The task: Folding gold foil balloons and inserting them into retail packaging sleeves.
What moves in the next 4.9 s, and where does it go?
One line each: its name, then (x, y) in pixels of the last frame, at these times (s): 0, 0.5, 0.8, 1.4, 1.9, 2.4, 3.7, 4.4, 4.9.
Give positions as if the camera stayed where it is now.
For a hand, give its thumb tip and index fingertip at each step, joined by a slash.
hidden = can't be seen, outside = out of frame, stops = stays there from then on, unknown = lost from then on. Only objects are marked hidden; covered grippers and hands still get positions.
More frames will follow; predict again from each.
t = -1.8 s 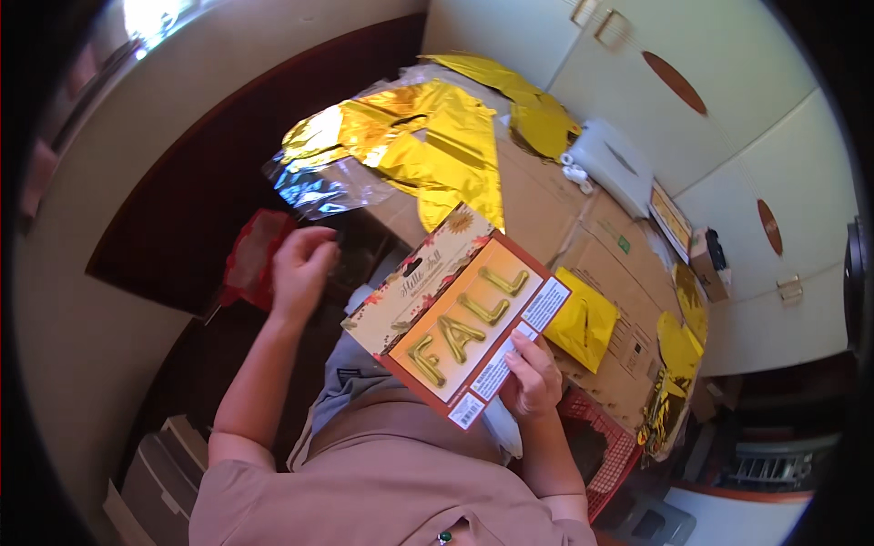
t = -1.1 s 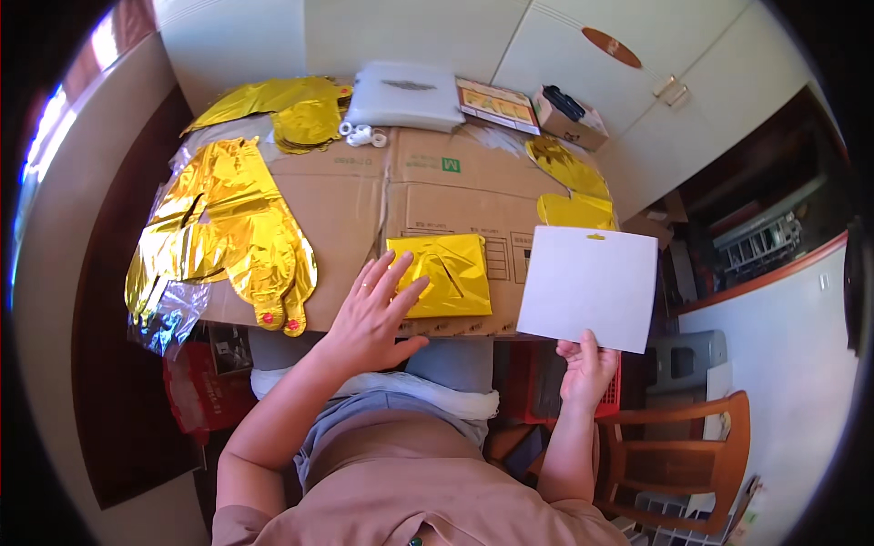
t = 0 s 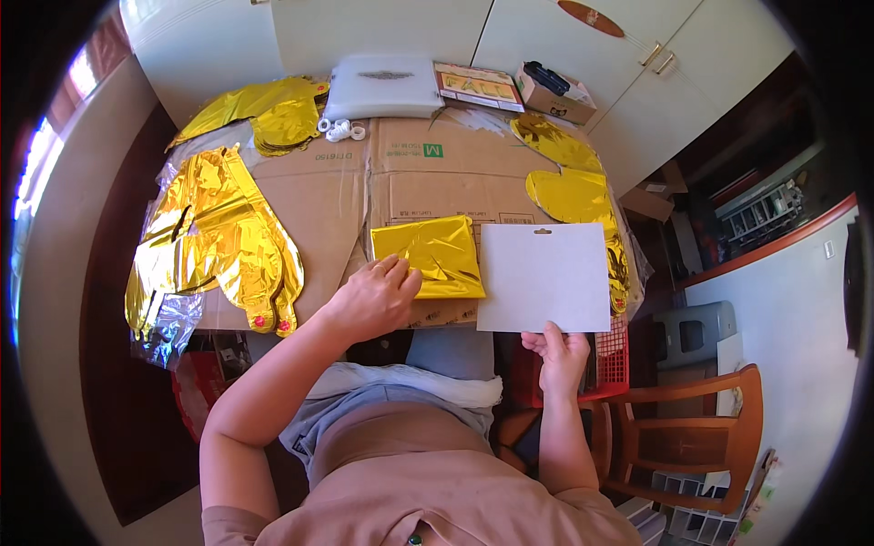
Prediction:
FALL packaging card with white back: (544, 278) (481, 275) (461, 275) (455, 280) (451, 281) (449, 279) (440, 273) stops
folded gold foil balloon bundle: (427, 259) (421, 244) (423, 255) (428, 276) (447, 274) (449, 275) (443, 272) stops
left hand: (403, 297)/(409, 277) (390, 284)/(404, 248) (402, 299)/(407, 259) (408, 253)/(403, 235) (427, 243)/(426, 230) (426, 266)/(433, 238) (407, 300)/(413, 283) stops
right hand: (550, 320)/(546, 314) (493, 314)/(485, 309) (472, 313)/(464, 309) (474, 321)/(466, 313) (468, 320)/(456, 314) (465, 328)/(460, 334) (452, 337)/(439, 310) (444, 307)/(446, 296) (432, 314)/(429, 298)

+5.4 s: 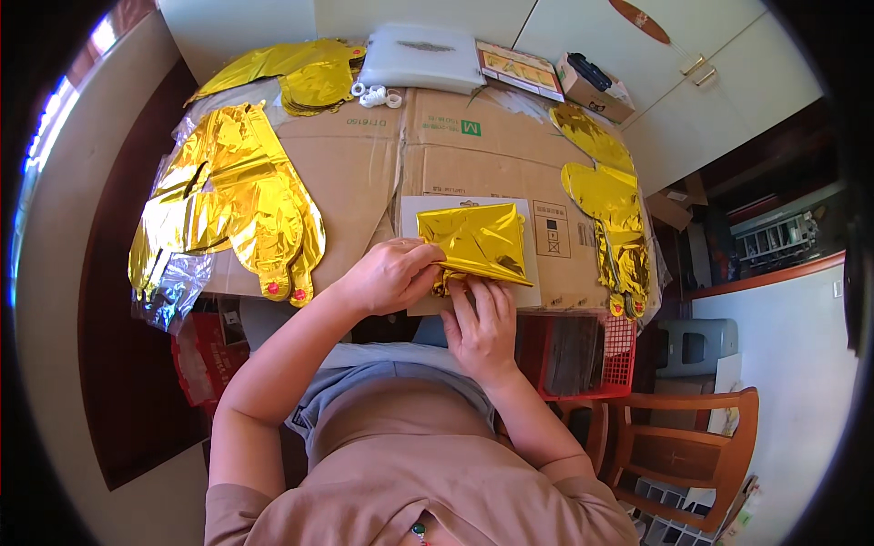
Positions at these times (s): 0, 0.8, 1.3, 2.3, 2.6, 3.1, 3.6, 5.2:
left hand: (431, 270)/(439, 257) (432, 291)/(442, 274) (434, 304)/(444, 284) (458, 289)/(460, 241) (464, 289)/(457, 227) (466, 291)/(459, 228) (466, 295)/(459, 230) (467, 296)/(466, 234)
right hand: (445, 312)/(454, 281) (446, 315)/(458, 284) (449, 316)/(458, 289) (465, 251)/(482, 210) (502, 235)/(507, 201) (501, 230)/(502, 213) (508, 228)/(510, 222) (515, 235)/(520, 234)

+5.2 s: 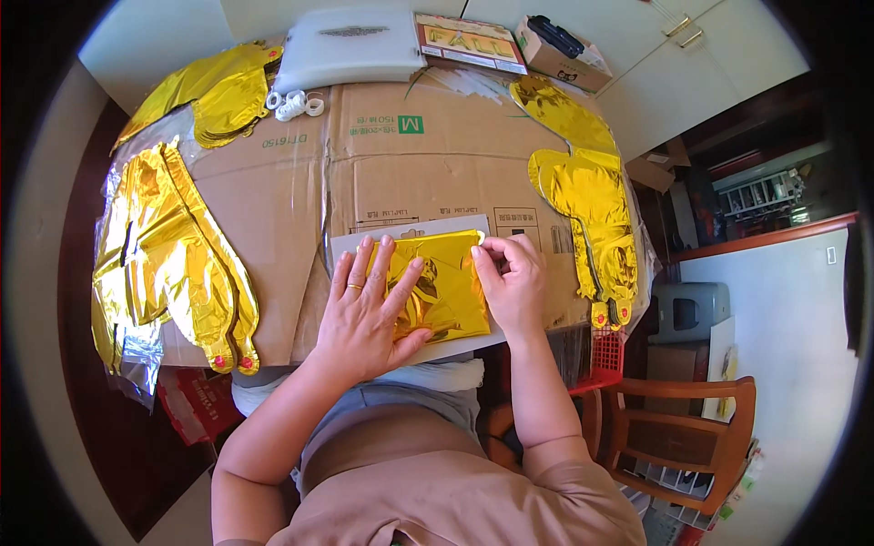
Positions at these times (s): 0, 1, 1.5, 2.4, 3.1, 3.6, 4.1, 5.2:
left hand: (426, 331)/(416, 260) (417, 330)/(400, 256) (410, 333)/(394, 259) (426, 332)/(412, 260) stops
right hand: (477, 250)/(483, 248) (482, 314)/(489, 297) (475, 325)/(482, 308) (472, 253)/(484, 241) (473, 237)/(483, 241) (459, 233)/(474, 232) (461, 233)/(471, 236) (475, 229)/(471, 230)

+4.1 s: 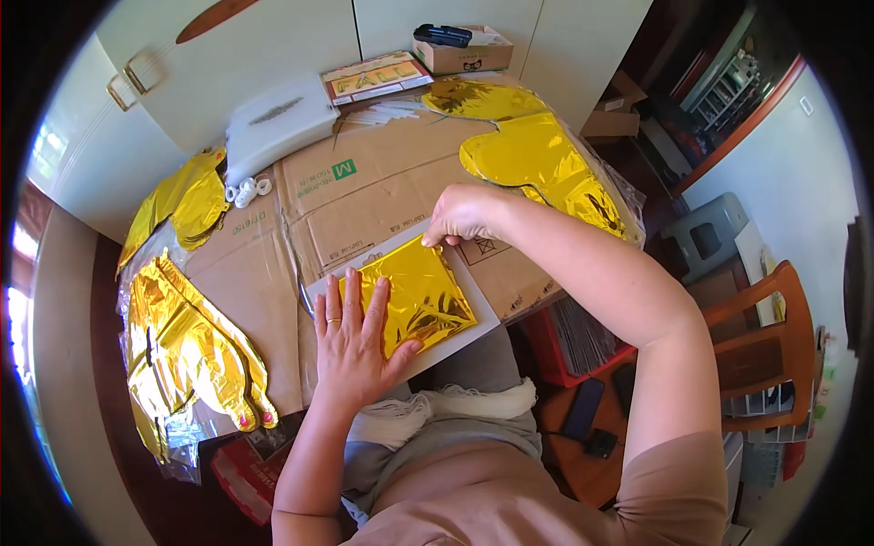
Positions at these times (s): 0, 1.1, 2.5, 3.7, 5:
right hand: (424, 244)/(435, 244) (435, 236)/(434, 238) (452, 238)/(453, 244) (442, 249)/(447, 252) (444, 243)/(446, 248)

